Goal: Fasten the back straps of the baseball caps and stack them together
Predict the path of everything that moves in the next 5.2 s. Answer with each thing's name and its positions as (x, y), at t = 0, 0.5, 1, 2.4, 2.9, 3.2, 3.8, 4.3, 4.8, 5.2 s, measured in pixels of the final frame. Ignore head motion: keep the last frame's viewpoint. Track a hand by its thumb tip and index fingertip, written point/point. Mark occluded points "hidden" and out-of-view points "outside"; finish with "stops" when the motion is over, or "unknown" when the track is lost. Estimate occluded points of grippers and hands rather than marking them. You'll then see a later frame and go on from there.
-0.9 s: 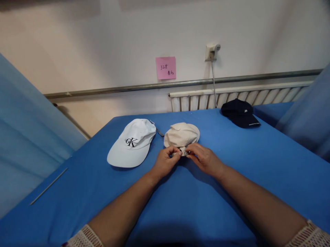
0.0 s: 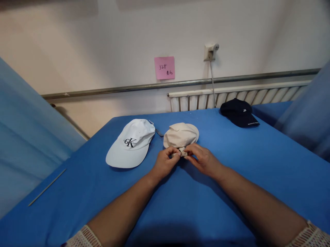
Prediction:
left hand: (181, 153)/(180, 157) (181, 153)/(180, 152) (180, 155)/(181, 150) (179, 155)/(179, 156) (181, 156)/(182, 152) (181, 155)/(183, 153) (182, 156)/(181, 153) (182, 154)/(180, 153) (184, 156)/(182, 154) (181, 154)/(181, 151)
right hand: (187, 157)/(183, 153) (188, 156)/(184, 152) (188, 155)/(185, 151) (187, 156)/(186, 153) (187, 154)/(187, 151) (187, 156)/(187, 152) (193, 142)/(192, 146) (187, 147)/(188, 152) (188, 149)/(188, 153) (188, 152)/(186, 150)

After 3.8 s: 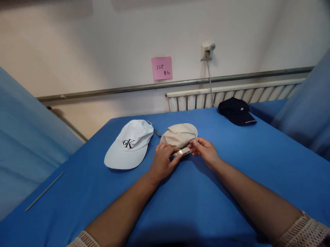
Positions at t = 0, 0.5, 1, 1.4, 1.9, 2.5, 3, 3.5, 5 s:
left hand: (181, 155)/(180, 153) (181, 154)/(179, 152) (183, 155)/(181, 153) (180, 154)/(180, 151) (181, 155)/(182, 153) (179, 152)/(176, 149) (180, 151)/(177, 148) (181, 151)/(175, 145) (183, 156)/(184, 150)
right hand: (191, 141)/(191, 145) (186, 146)/(187, 152) (187, 148)/(187, 152) (186, 152)/(185, 149) (184, 151)/(184, 151) (184, 151)/(185, 152) (184, 152)/(184, 152) (184, 150)/(185, 151) (186, 150)/(187, 147)

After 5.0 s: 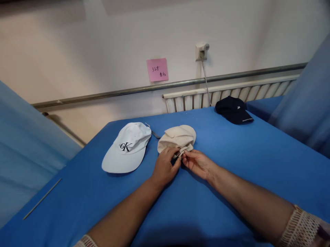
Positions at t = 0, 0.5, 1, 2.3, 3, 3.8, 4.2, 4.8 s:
left hand: (180, 158)/(182, 151) (182, 158)/(183, 152) (183, 154)/(182, 153) (181, 152)/(181, 155) (181, 156)/(177, 160) (182, 155)/(178, 159) (181, 155)/(180, 153) (181, 156)/(182, 153)
right hand: (184, 151)/(184, 149) (184, 154)/(187, 152) (182, 157)/(183, 152) (184, 154)/(185, 151) (181, 157)/(181, 153) (181, 158)/(181, 153) (184, 154)/(184, 149) (184, 153)/(186, 151)

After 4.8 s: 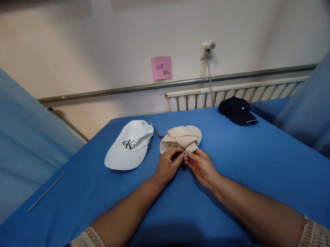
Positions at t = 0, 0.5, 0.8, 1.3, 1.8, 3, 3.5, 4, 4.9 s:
beige baseball cap: (181, 139) (182, 138) (179, 136) (179, 136) (178, 138) (180, 139) (181, 139) (183, 140) (181, 146)
left hand: (183, 155)/(185, 152) (186, 161)/(190, 151) (178, 153)/(183, 146) (179, 152)/(181, 149) (180, 155)/(183, 151) (180, 159)/(183, 158) (181, 158)/(185, 158) (186, 164)/(191, 164) (167, 144)/(169, 144)
right hand: (187, 152)/(188, 150) (191, 150)/(192, 150) (186, 154)/(188, 148) (185, 157)/(182, 152) (189, 150)/(188, 151) (190, 151)/(193, 151) (189, 150)/(187, 154) (190, 150)/(192, 144) (187, 163)/(184, 152)

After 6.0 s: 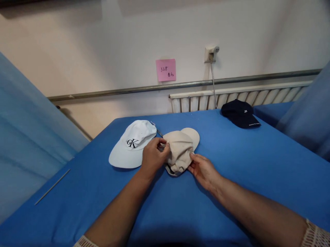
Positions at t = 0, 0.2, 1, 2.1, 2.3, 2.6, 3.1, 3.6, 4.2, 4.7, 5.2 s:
beige baseball cap: (180, 150) (178, 148) (181, 152) (179, 153) (180, 153) (179, 152) (178, 154) (175, 154) (172, 155) (169, 158) (172, 157)
left hand: (167, 145)/(166, 144) (164, 143)/(162, 141) (167, 145)/(165, 143) (158, 161)/(157, 160) (165, 170)/(165, 165) (164, 167)/(165, 167) (162, 167)/(162, 163) (152, 164)/(154, 166) (151, 158)/(150, 162) (142, 177)/(141, 173) (160, 155)/(160, 154)
right hand: (189, 154)/(189, 154) (188, 158)/(190, 157) (192, 162)/(189, 154) (192, 159)/(192, 149) unknown

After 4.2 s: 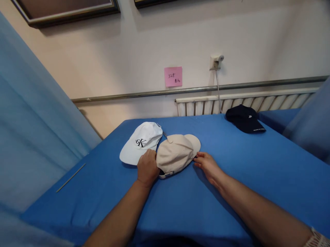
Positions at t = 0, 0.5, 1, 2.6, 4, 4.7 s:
beige baseball cap: (177, 154) (174, 158) (177, 156) hidden (288, 152) (288, 152)
left hand: (158, 156)/(156, 160) (150, 172)/(148, 169) (167, 153)/(166, 153) (202, 156)/(204, 157) (194, 162)/(198, 161) (147, 137)/(147, 137)
right hand: (193, 159)/(192, 154) (198, 154)/(198, 148) unknown

